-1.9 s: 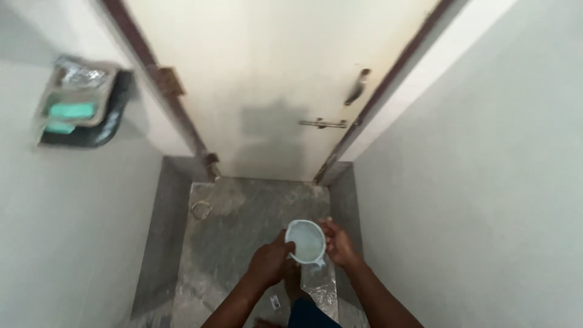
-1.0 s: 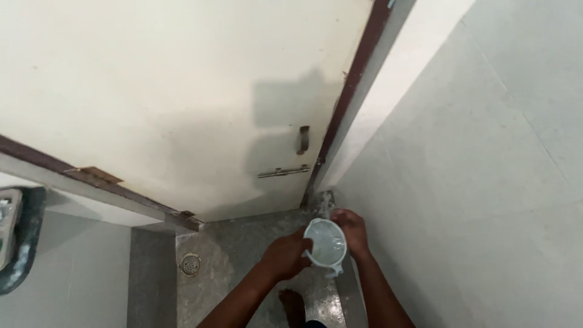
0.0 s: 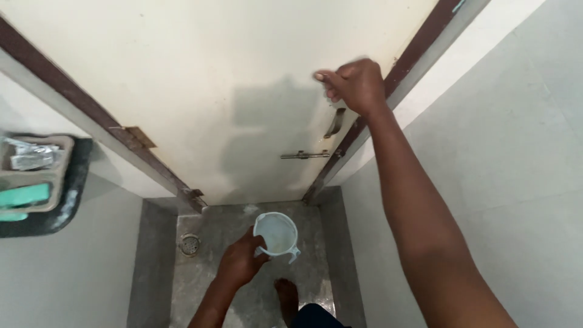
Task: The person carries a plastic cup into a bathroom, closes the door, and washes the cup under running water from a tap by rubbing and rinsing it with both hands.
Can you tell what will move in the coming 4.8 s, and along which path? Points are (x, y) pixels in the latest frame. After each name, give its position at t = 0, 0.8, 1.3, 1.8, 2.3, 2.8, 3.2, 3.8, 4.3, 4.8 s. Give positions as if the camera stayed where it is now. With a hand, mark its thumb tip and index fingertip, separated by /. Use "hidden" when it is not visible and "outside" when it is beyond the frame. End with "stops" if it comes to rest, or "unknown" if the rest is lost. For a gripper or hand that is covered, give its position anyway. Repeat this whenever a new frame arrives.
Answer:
white plastic mug with handle: (275, 235) (303, 213) (259, 201) (238, 196) (266, 255) outside outside outside outside outside
left hand: (269, 259)/(262, 250) (300, 222)/(292, 212) (259, 196)/(245, 194) (237, 184)/(224, 187) (260, 262)/(253, 260) outside outside outside outside outside
right hand: (317, 74)/(330, 92) (309, 175)/(302, 177) (259, 167)/(250, 168) (233, 163)/(224, 167) (255, 222)/(254, 231) outside outside outside outside outside

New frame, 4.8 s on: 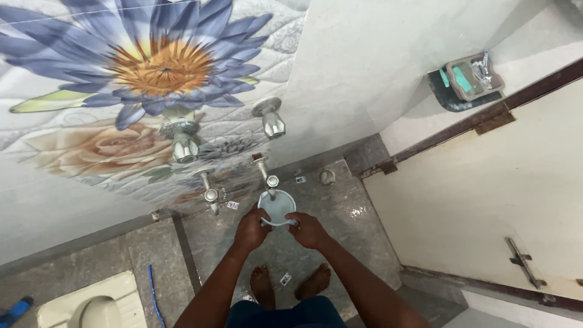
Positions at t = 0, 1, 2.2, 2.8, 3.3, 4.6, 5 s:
white plastic mug with handle: (277, 209) (279, 210) (294, 227) (332, 182) (379, 153) (282, 217) (273, 211)
left hand: (272, 228)/(267, 220) (273, 230)/(269, 222) (287, 245)/(283, 237) (330, 191)/(319, 181) (384, 145)/(361, 141) (283, 234)/(274, 226) (272, 231)/(265, 222)
right hand: (289, 228)/(288, 217) (289, 230)/(289, 219) (311, 235)/(308, 236) (297, 155)/(289, 158) (348, 131)/(349, 133) (293, 214)/(294, 208) (283, 221)/(293, 204)

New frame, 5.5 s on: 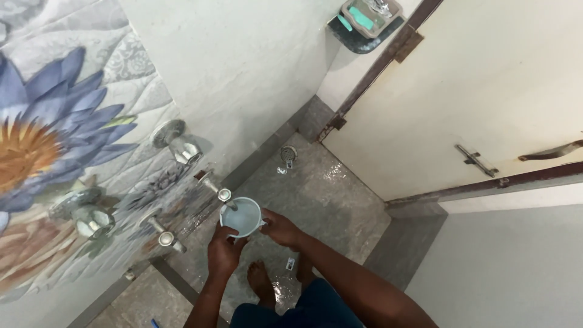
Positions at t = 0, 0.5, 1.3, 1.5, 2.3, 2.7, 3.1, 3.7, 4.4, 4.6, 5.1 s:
white plastic mug with handle: (241, 218) (241, 220) (242, 220) (242, 219) (244, 219) (247, 220) (292, 224) (431, 286) outside (447, 304) outside
left hand: (247, 236)/(236, 232) (247, 241)/(236, 235) (248, 240)/(236, 235) (247, 240)/(235, 235) (249, 239)/(238, 233) (251, 242)/(240, 236) (284, 245)/(278, 233) (407, 285)/(412, 272) outside/(445, 326) (446, 301)/(454, 302) outside
right hand: (260, 229)/(257, 209) (261, 230)/(258, 213) (261, 230)/(263, 211) (261, 229)/(263, 211) (262, 228)/(262, 211) (266, 232)/(266, 217) (314, 220)/(304, 226) (419, 273)/(409, 266) outside (433, 326)/(440, 317) outside

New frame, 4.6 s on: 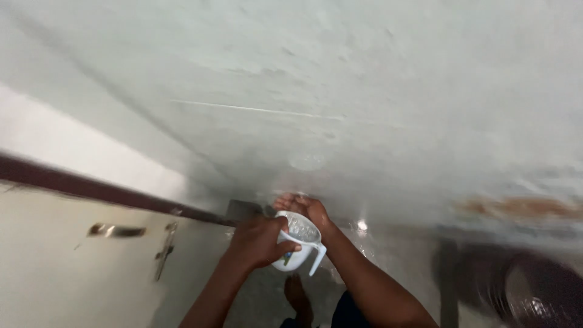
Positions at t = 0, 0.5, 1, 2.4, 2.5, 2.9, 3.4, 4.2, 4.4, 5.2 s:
white plastic mug with handle: (296, 242) (325, 231) (450, 175) outside outside outside outside outside outside outside
left hand: (298, 251)/(283, 234) (331, 219)/(316, 201) (463, 150)/(418, 149) outside outside outside outside outside outside outside
right hand: (296, 197)/(283, 197) (316, 187)/(306, 185) (424, 142)/(409, 140) outside outside outside outside outside outside outside

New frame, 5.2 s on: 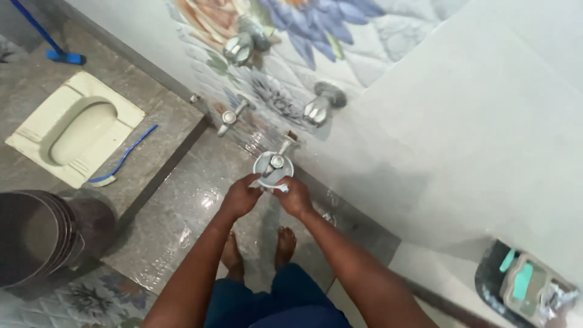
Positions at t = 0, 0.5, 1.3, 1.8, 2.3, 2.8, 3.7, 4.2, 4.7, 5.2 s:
white plastic mug with handle: (273, 170) (272, 172) (235, 185) (158, 140) (126, 71) outside outside (132, 110) (228, 173) (263, 168)
left hand: (262, 190)/(259, 175) (265, 195)/(260, 181) (218, 194)/(214, 183) (144, 142)/(142, 128) (123, 91)/(122, 77) (20, 7)/outside outside (113, 123)/(124, 115) (203, 176)/(214, 166) (243, 175)/(249, 168)
right hand: (273, 190)/(279, 185) (277, 192)/(282, 185) (243, 203)/(247, 197) (157, 155)/(168, 151) (122, 66)/(136, 67) outside outside (132, 118)/(144, 119) (224, 187)/(234, 186) (261, 187)/(267, 183)

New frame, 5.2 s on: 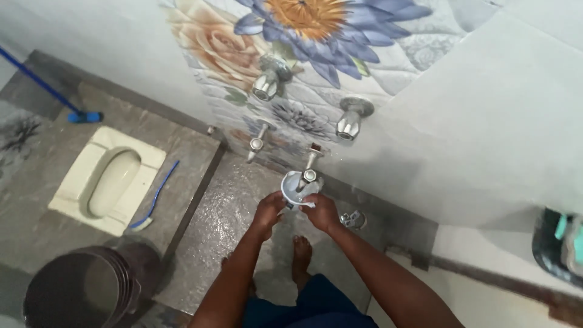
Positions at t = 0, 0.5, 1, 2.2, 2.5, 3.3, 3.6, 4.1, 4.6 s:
white plastic mug with handle: (299, 189) (297, 189) (295, 192) (301, 191) (301, 191) (279, 204) (225, 199) (81, 170) outside
left hand: (283, 200)/(285, 192) (284, 204)/(284, 197) (279, 204)/(279, 200) (284, 202)/(287, 199) (285, 202)/(287, 200) (262, 215)/(265, 215) (216, 214)/(217, 212) (95, 184)/(94, 185) outside
right hand: (301, 208)/(306, 202) (306, 209)/(307, 201) (305, 210)/(306, 203) (310, 208)/(312, 202) (310, 209)/(312, 202) (292, 219)/(292, 212) (242, 212)/(241, 205) (97, 176)/(98, 168) outside

